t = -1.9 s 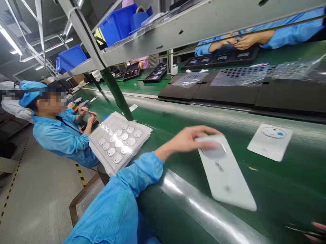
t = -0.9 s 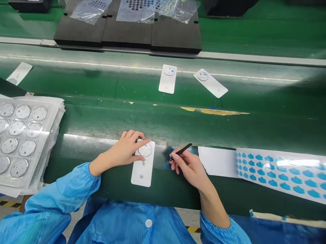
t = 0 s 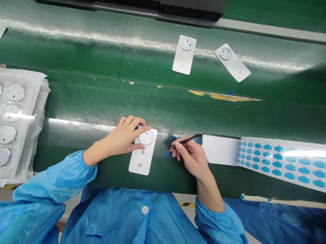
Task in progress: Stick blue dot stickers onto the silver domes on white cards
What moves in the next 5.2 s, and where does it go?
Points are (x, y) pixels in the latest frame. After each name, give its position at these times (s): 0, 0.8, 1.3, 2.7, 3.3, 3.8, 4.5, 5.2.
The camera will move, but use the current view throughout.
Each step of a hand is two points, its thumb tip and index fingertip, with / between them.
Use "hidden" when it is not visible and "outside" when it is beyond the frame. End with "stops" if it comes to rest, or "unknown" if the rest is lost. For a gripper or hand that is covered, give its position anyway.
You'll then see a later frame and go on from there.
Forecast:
black tweezers: (184, 142) (174, 126) (168, 123) (167, 123) (167, 123) (164, 125) (161, 131) (148, 140)
white card with silver dome: (143, 151) (141, 149) (143, 147) (142, 148) (143, 149) (156, 149) (144, 147) (152, 146)
blue dot sticker: hidden (151, 140) (147, 135) (147, 137) (148, 137) (158, 134) (149, 131) (158, 124)
left hand: (143, 147)/(149, 130) (144, 146)/(149, 130) (145, 146)/(150, 130) (145, 146)/(150, 130) (142, 144)/(149, 127) (154, 142)/(149, 123) (149, 131)/(140, 120) (138, 121)/(135, 120)
right hand: (176, 143)/(172, 146) (164, 128)/(163, 133) (158, 125)/(158, 130) (157, 125)/(158, 130) (157, 126)/(157, 130) (164, 129)/(160, 126) (149, 136)/(148, 133) (139, 142)/(138, 136)

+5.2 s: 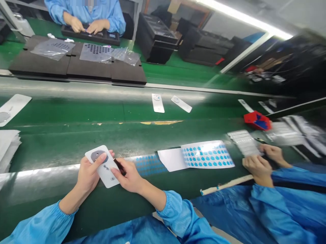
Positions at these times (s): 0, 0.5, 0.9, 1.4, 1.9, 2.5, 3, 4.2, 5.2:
black tweezers: (119, 167) (118, 165) (118, 163) (145, 107) (129, 123) (128, 125) (145, 132) (149, 149) (138, 147)
white card with silver dome: (104, 166) (97, 158) (95, 156) (136, 98) (151, 104) stops
white card with silver dome: (13, 108) (13, 108) (13, 108) (13, 108) (13, 108) (13, 108) hidden (121, 178) (124, 172)
blue dot sticker: (105, 152) (96, 148) (121, 114) (139, 89) (150, 97) stops
blue dot sticker: hidden hidden hidden hidden hidden hidden hidden (136, 162) (126, 160)
left hand: (107, 153)/(106, 152) (103, 148)/(98, 143) (98, 143)/(94, 137) (96, 145)/(95, 143) (92, 143)/(92, 142) (73, 129)/(69, 128) unknown
right hand: (111, 171)/(111, 165) (105, 172)/(112, 167) (106, 169)/(112, 165) (138, 111)/(138, 112) (130, 126)/(130, 124) (131, 128)/(129, 128) (142, 132)/(137, 134) (143, 151)/(145, 154) (130, 149)/(132, 153)

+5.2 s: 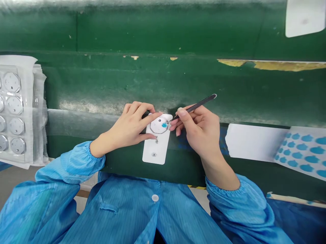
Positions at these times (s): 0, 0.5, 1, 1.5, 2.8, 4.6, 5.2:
black tweezers: (194, 108) (191, 109) (191, 108) (197, 114) (157, 132) (210, 119) (207, 121)
white card with silver dome: (157, 138) (157, 139) (157, 139) (151, 144) (123, 124) outside outside
white card with silver dome: outside outside outside outside outside outside (163, 155)
blue dot sticker: (165, 125) (164, 126) (163, 125) (162, 124) hidden hidden outside
left hand: (154, 136)/(160, 115) (154, 137)/(160, 115) (154, 136)/(163, 114) (157, 138)/(161, 115) (124, 101)/(123, 100) outside (162, 134)/(168, 123)
right hand: (178, 110)/(177, 115) (175, 111)/(175, 115) (174, 111)/(174, 116) (181, 117)/(176, 112) (144, 138)/(147, 137) (205, 122)/(189, 125) (198, 123)/(187, 127)

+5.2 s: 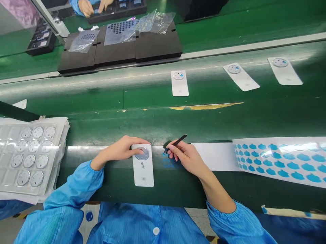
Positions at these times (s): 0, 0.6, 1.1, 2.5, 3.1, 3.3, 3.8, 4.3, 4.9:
black tweezers: (175, 144) (159, 141) (158, 142) (159, 143) (146, 140) (148, 143) (149, 145) (149, 150) (150, 146)
white card with silver dome: (143, 165) (145, 169) (145, 168) (146, 169) (148, 154) (151, 155) (150, 158) (147, 159) (151, 160)
blue dot sticker: (165, 154) (150, 155) (151, 156) (151, 156) (145, 142) (148, 145) (147, 147) (145, 149) (148, 149)
left hand: (146, 154)/(150, 147) (142, 164)/(146, 148) (143, 163)/(146, 148) (143, 161)/(146, 146) (141, 154)/(137, 139) (144, 157)/(141, 142) (141, 153)/(140, 144) (139, 151)/(137, 145) (142, 156)/(142, 144)
right hand: (168, 145)/(167, 150) (150, 143)/(152, 148) (149, 145)/(152, 149) (150, 146)/(152, 149) (142, 147)/(144, 149) (138, 148)/(144, 149) (142, 151)/(146, 153) (141, 154)/(144, 156) (141, 152)/(145, 152)

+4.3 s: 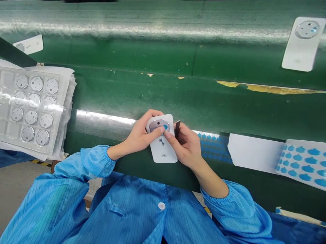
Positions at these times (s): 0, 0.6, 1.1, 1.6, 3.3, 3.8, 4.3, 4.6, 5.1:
black tweezers: (177, 130) (182, 126) (183, 128) (182, 127) (235, 79) (245, 99) (253, 98) (238, 105) (212, 133)
white card with silver dome: (162, 138) (167, 140) (167, 142) (168, 141) outside stops
white card with silver dome: (29, 45) (29, 45) (29, 45) (29, 45) (29, 45) (64, 21) outside hidden (168, 150)
blue dot sticker: (166, 127) (169, 128) (171, 131) (169, 126) (269, 12) stops
left hand: (168, 129)/(163, 121) (167, 136)/(169, 121) (165, 140)/(174, 125) (167, 135)/(167, 119) (85, 52)/(76, 43) (107, 65)/(99, 56) (99, 29)/(71, 10) (135, 60)/(121, 37) (164, 139)/(173, 126)
right hand: (165, 133)/(167, 136) (169, 130)/(170, 131) (169, 134)/(170, 135) (171, 132)/(169, 132) (220, 74)/(221, 80) (243, 92)/(225, 87) (255, 91)/(231, 89) (235, 102)/(211, 106) (205, 133)/(196, 137)

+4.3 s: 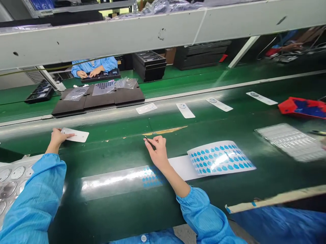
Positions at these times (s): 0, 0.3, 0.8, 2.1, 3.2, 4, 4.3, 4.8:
black tweezers: (151, 143) (148, 147) (152, 166) (135, 161) (136, 163) (134, 167) (136, 169) (132, 176)
white card with silver dome: (75, 135) (96, 143) (127, 190) (126, 190) (127, 189) (127, 179) (127, 181) (119, 179)
left hand: (79, 130)/(65, 126) (96, 140)/(90, 132) (129, 182)/(131, 170) (130, 190)/(131, 172) (129, 190)/(129, 167) (131, 182)/(128, 165) (131, 184)/(130, 167) (125, 171)/(121, 168)
right hand: (147, 141)/(144, 141) (143, 147)/(142, 150) (146, 167)/(148, 172) (128, 163)/(134, 168) (130, 167)/(133, 170) (126, 173)/(132, 175) (127, 173)/(137, 178) (127, 180)/(126, 177)

